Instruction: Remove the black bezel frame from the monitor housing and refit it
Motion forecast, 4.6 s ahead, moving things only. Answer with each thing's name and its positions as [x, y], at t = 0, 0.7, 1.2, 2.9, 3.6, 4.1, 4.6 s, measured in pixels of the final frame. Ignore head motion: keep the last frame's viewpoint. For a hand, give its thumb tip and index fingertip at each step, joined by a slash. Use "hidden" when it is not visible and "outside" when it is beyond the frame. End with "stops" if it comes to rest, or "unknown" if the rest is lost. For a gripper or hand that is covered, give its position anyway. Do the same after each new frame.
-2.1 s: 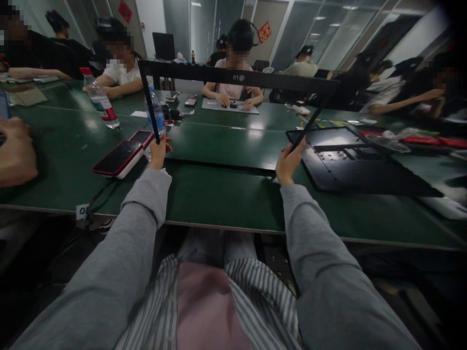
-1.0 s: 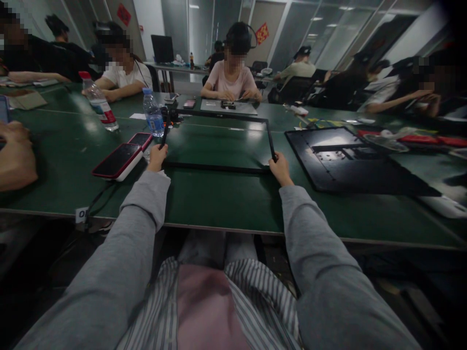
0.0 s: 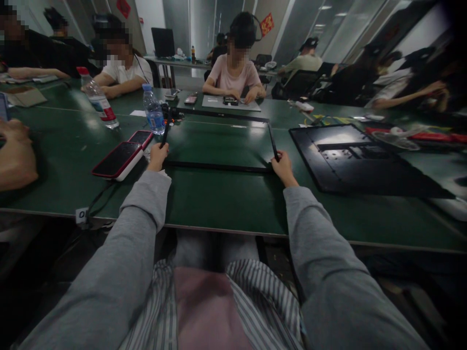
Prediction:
black rectangular bezel frame: [220, 139] [221, 150] [220, 150] [223, 147] [228, 112] [233, 108] [228, 122]
black monitor housing shell: [352, 157] [352, 157] [352, 157] hidden hidden [231, 141] [227, 139]
left hand: [181, 145]/[183, 148] [184, 152]/[182, 150] [188, 151]/[184, 151] [211, 162]/[201, 160] [206, 144]/[199, 147] [202, 144]/[196, 143] [212, 149]/[204, 146]

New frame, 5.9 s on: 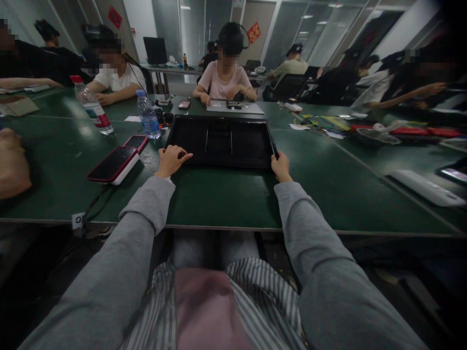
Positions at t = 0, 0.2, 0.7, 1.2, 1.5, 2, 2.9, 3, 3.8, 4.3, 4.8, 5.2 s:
left hand: [205, 155]/[201, 157] [188, 150]/[182, 143] [179, 152]/[177, 147] [180, 153]/[178, 148] [182, 151]/[178, 149] [182, 152]/[176, 151] [179, 154]/[175, 152] [179, 154]/[175, 151] [180, 150]/[176, 152] [181, 151]/[176, 153] [189, 146]/[182, 135] [198, 155]/[197, 147]
right hand: [287, 157]/[286, 152] [286, 155]/[287, 152] [284, 154]/[287, 152] [285, 160]/[286, 154] [288, 159]/[288, 153] [286, 157]/[288, 153] [285, 156]/[286, 154] [285, 156]/[286, 154] [284, 156]/[286, 153] [284, 155]/[286, 153] [280, 152]/[289, 139] [270, 158]/[275, 144]

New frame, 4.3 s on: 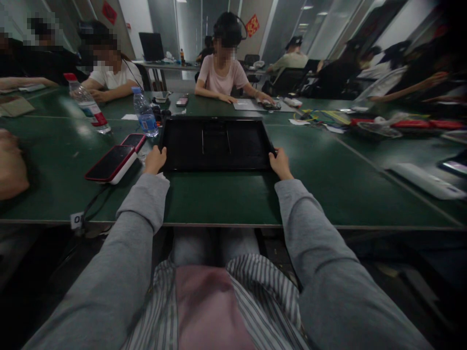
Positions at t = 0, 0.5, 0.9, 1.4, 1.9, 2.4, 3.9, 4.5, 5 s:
black rectangular bezel frame: [215, 142] [215, 142] [215, 142] [215, 142] [215, 142] [215, 143] hidden [342, 144] hidden
black monitor housing shell: [215, 143] [215, 143] [215, 143] [215, 143] [215, 143] [215, 143] hidden [341, 148] [339, 147]
left hand: [179, 149]/[174, 151] [187, 143]/[180, 133] [196, 152]/[195, 144] [193, 152]/[193, 145] [191, 149]/[195, 146] [175, 146]/[174, 141] [171, 146]/[172, 145] [172, 146]/[174, 146] [173, 147]/[175, 147]
right hand: [283, 151]/[285, 149] [278, 148]/[287, 134] [268, 154]/[274, 140] [270, 155]/[274, 141] [270, 153]/[276, 142] [280, 152]/[286, 144] unknown

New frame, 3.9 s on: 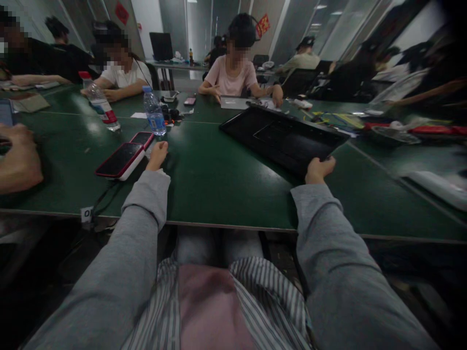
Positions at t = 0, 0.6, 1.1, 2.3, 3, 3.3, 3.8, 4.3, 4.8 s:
black rectangular bezel frame: hidden [355, 147] hidden [225, 133] [226, 141] [224, 146] [224, 147] [223, 149] [225, 137]
left hand: [179, 144]/[180, 143] [180, 144]/[182, 145] [181, 145]/[183, 146] [188, 141]/[189, 146] [186, 148]/[186, 147] [187, 151]/[187, 151] [188, 153]/[186, 152] [187, 152]/[185, 152] [185, 142]/[183, 138]

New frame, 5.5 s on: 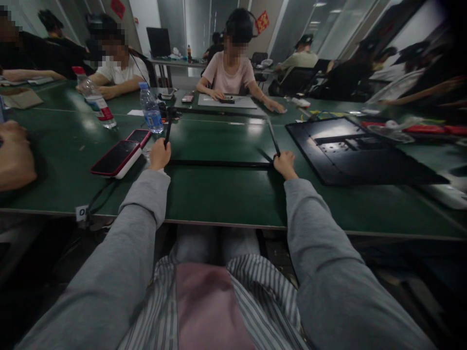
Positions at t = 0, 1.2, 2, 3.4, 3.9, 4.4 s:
black rectangular bezel frame: [221, 137] [222, 147] [225, 144] [235, 120] [235, 88] [239, 94]
black monitor housing shell: [348, 149] [348, 149] [348, 149] [350, 148] [343, 147] [258, 136]
left hand: [181, 143]/[180, 140] [188, 149]/[184, 148] [201, 151]/[193, 141] [207, 148]/[200, 148] [203, 139]/[196, 141] [203, 139]/[198, 139]
right hand: [289, 156]/[290, 154] [290, 158]/[289, 152] [292, 158]/[292, 151] [356, 153]/[380, 143] [343, 173]/[379, 174] [295, 156]/[308, 143]

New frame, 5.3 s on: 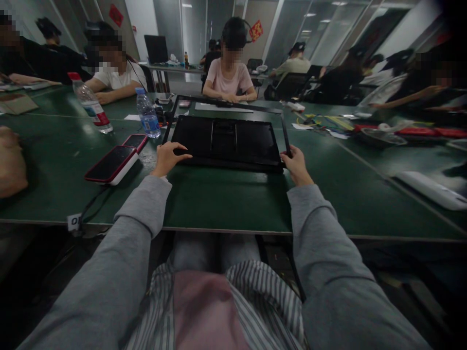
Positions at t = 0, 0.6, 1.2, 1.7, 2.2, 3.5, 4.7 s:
black rectangular bezel frame: [227, 131] [226, 140] stops
left hand: [206, 156]/[200, 152] [207, 161]/[200, 159] [186, 153]/[184, 146] stops
right hand: [295, 149]/[299, 145] [290, 160]/[294, 148] [290, 157]/[293, 148] [292, 158]/[293, 149] stops

